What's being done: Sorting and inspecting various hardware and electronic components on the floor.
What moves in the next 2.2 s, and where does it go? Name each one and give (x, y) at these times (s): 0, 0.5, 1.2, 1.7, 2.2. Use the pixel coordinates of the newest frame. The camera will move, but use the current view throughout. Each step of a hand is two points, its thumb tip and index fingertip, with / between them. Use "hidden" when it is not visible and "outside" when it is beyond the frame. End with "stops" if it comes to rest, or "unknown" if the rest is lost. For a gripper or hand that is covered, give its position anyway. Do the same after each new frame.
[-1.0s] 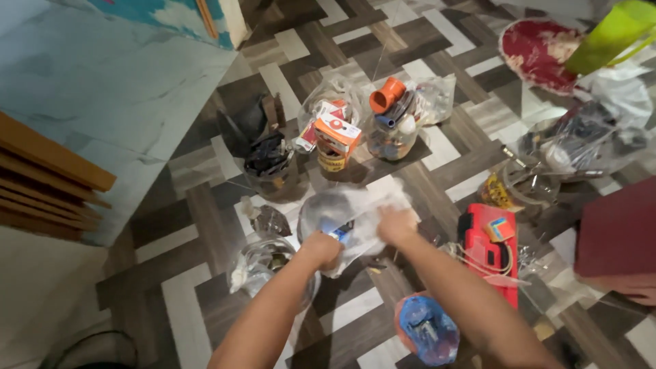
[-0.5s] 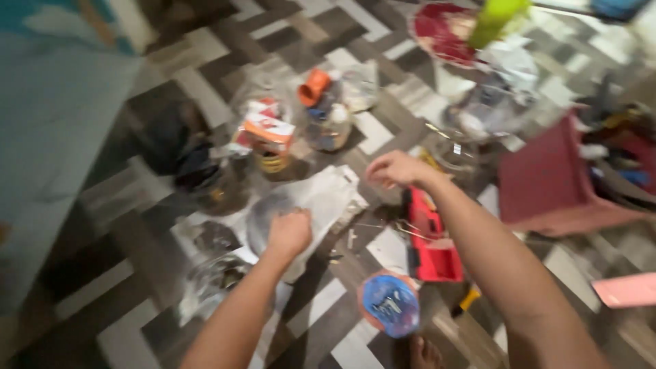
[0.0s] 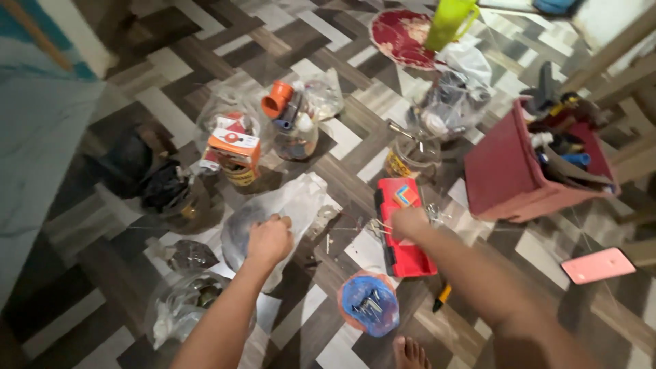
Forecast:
translucent white plastic bag: (290, 212) (295, 214) (291, 238) stops
looped beige wire: (390, 231) (401, 224) (295, 216) (265, 202) (272, 205)
left hand: (287, 233)/(286, 229) (287, 232)/(286, 229) (291, 216)/(294, 212) (256, 197)/(265, 202) (271, 207)/(280, 209)
right hand: (401, 237)/(403, 231) (410, 226)/(409, 218) (305, 217)/(308, 215) (288, 188)/(285, 189) (296, 186)/(288, 182)

